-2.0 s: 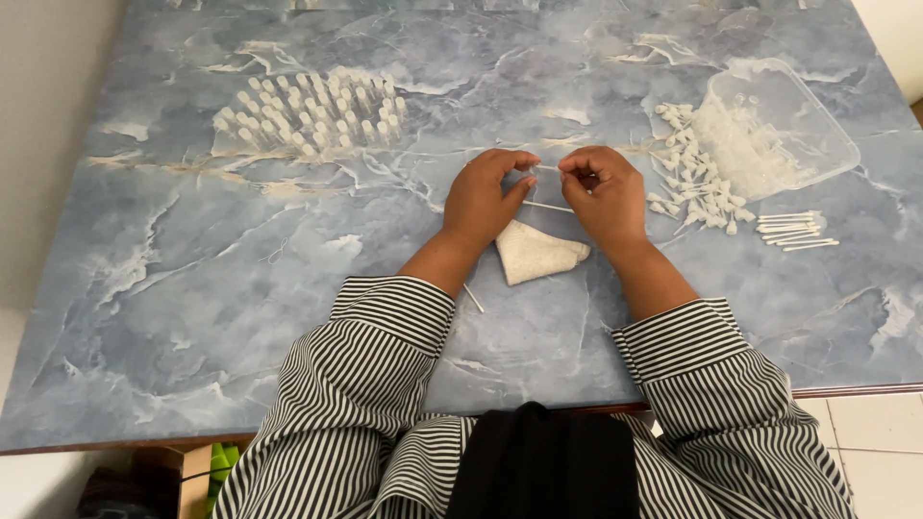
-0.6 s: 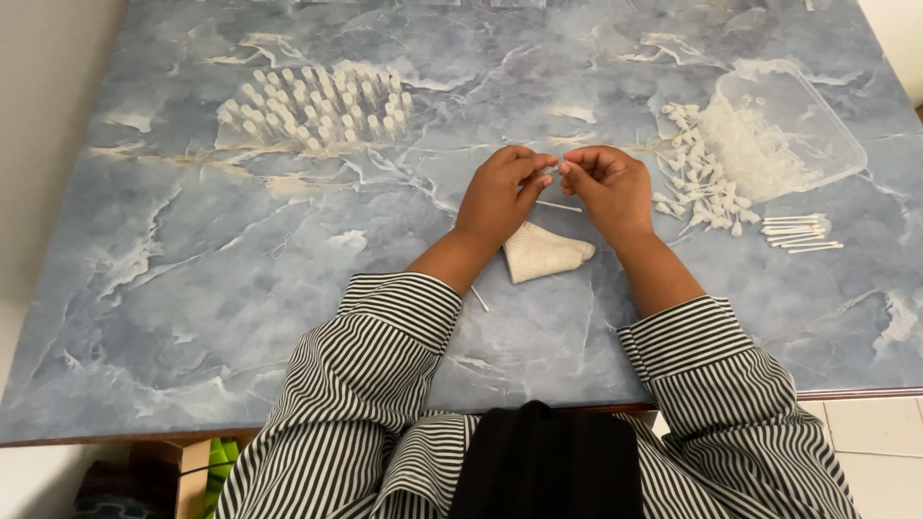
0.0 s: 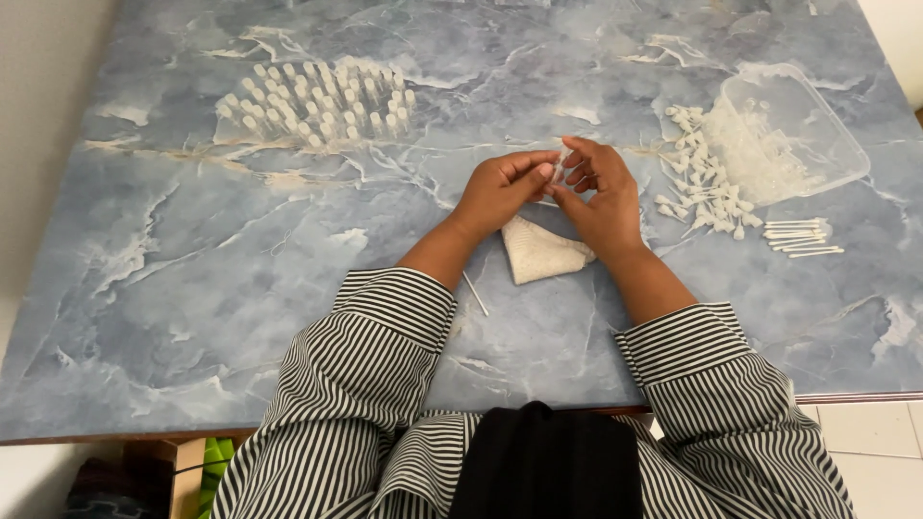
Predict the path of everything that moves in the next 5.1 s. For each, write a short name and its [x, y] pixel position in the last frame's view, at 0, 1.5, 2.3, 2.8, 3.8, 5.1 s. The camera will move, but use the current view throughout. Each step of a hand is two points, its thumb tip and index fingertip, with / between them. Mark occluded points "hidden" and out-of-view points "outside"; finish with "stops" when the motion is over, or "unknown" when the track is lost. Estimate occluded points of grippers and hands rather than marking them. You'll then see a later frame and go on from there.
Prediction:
small clear vial with white cap: [560, 163] [550, 153] [408, 144] [413, 145] [406, 136] [403, 131]
left hand: [550, 167]/[560, 153] [546, 164]/[549, 139] [402, 156]/[405, 137] [403, 160]/[404, 138] [408, 166]/[397, 129] [406, 167]/[392, 131]
right hand: [547, 186]/[568, 138] [553, 158]/[559, 144] [419, 159]/[412, 132] [420, 169]/[413, 132] stops

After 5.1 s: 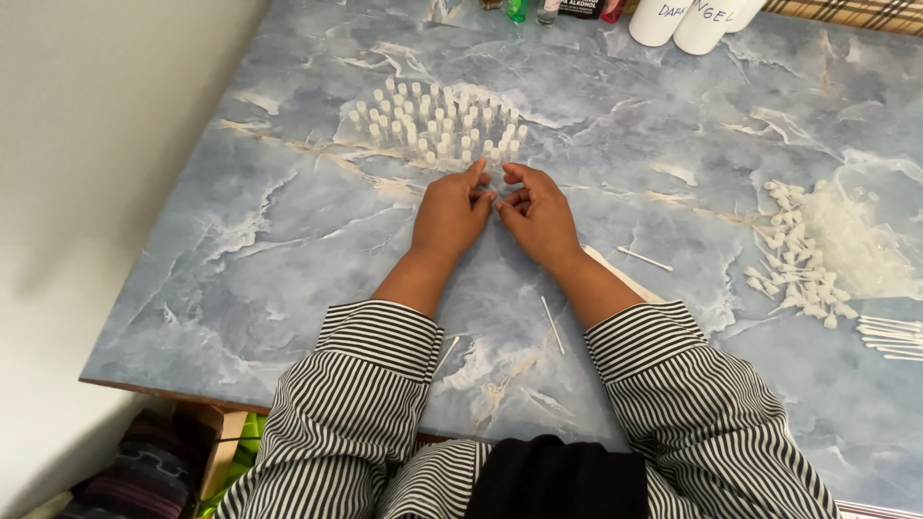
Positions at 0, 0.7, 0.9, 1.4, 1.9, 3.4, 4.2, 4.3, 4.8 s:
left hand: [491, 199]/[483, 162] [533, 181]/[539, 173] [585, 198]/[591, 189] [629, 223]/[638, 200] [626, 225]/[638, 202] [624, 225]/[636, 202] outside outside [861, 217]/[854, 241]
right hand: [502, 205]/[504, 166] [537, 193]/[536, 165] [615, 207]/[616, 190] [618, 228]/[622, 213] [619, 231]/[617, 219] [616, 231]/[614, 218] outside outside [885, 243]/[877, 227]

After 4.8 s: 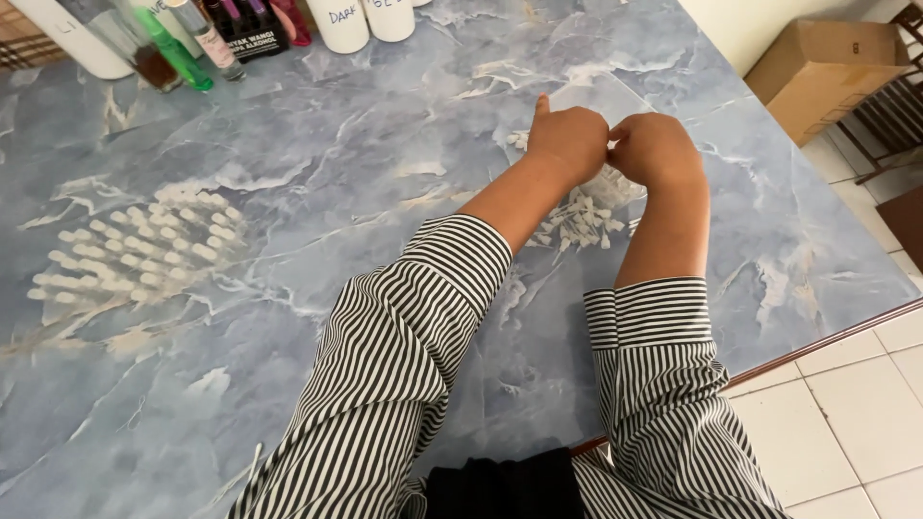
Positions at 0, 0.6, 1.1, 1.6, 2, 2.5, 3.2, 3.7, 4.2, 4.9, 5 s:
small clear vial: hidden hidden hidden hidden [612, 100] [389, 195] [380, 204] [382, 204] [371, 205] [386, 214] [387, 210]
left hand: [580, 143]/[585, 166] [579, 142]/[587, 168] [604, 131]/[627, 122] [612, 148]/[614, 150] [602, 120]/[616, 83] [384, 201]/[374, 171] [379, 215]/[372, 189] [382, 218]/[373, 186] [377, 216]/[362, 184] [383, 220]/[372, 189] [380, 220]/[369, 188]
right hand: [611, 154]/[605, 140] [636, 151]/[602, 144] [629, 115]/[622, 98] [625, 139]/[613, 136] [629, 96]/[625, 78] [401, 191]/[398, 181] [393, 224]/[380, 186] [391, 219]/[384, 175] [388, 218]/[378, 183] [397, 202]/[388, 193] [401, 201]/[389, 190]

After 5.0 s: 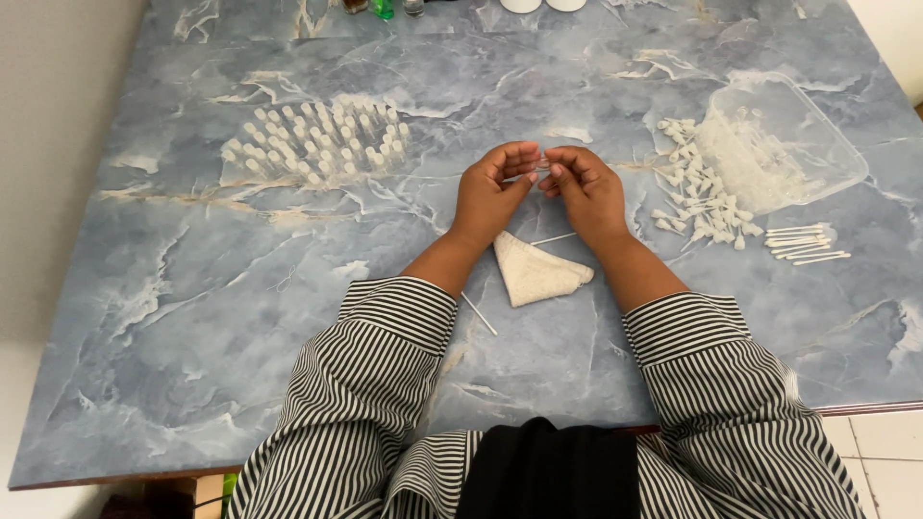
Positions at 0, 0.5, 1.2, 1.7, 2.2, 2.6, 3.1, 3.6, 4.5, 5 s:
left hand: [534, 177]/[535, 144] [531, 168]/[528, 139] [534, 174]/[530, 137] [542, 176]/[542, 150] [540, 174]/[541, 149] [535, 176]/[538, 155] [538, 179]/[541, 164] [545, 178]/[546, 151] [539, 176]/[543, 148] [539, 176]/[534, 144]
right hand: [557, 164]/[549, 151] [551, 168]/[548, 154] [557, 162]/[563, 145] [552, 163]/[554, 158] [549, 166]/[553, 160] [538, 174]/[548, 163] [544, 174]/[547, 171] [549, 174]/[551, 159] [556, 168]/[557, 150] [547, 170]/[551, 154]

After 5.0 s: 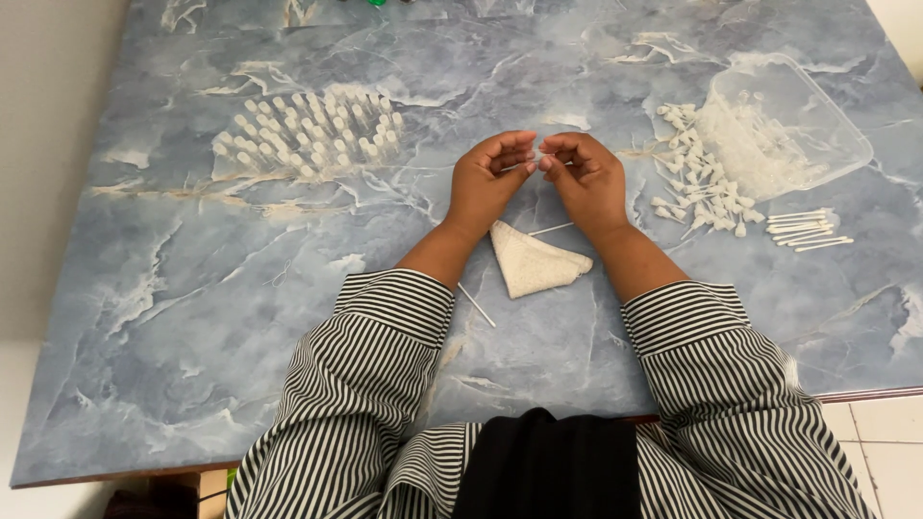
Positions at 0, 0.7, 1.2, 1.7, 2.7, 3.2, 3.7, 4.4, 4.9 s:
small clear vial: [537, 156] [513, 138] [510, 135] [538, 151] [532, 149] [534, 151] [536, 149] [531, 150] hidden
folded white cloth: [535, 262] [535, 262] [534, 266] [570, 160] [542, 186] [543, 182] [546, 181] [546, 178] [552, 160]
left hand: [535, 164]/[529, 131] [515, 149]/[507, 116] [515, 148]/[509, 119] [540, 170]/[535, 139] [535, 162]/[530, 138] [532, 157]/[531, 143] [537, 158]/[538, 139] [536, 163]/[532, 141] [531, 154]/[532, 137]
right hand: [543, 157]/[546, 141] [523, 201]/[527, 179] [518, 281]/[496, 263] [571, 137]/[580, 133] [545, 157]/[550, 149] [548, 151]/[553, 140] [552, 150]/[557, 140] [543, 156]/[546, 138] [540, 162]/[543, 136]

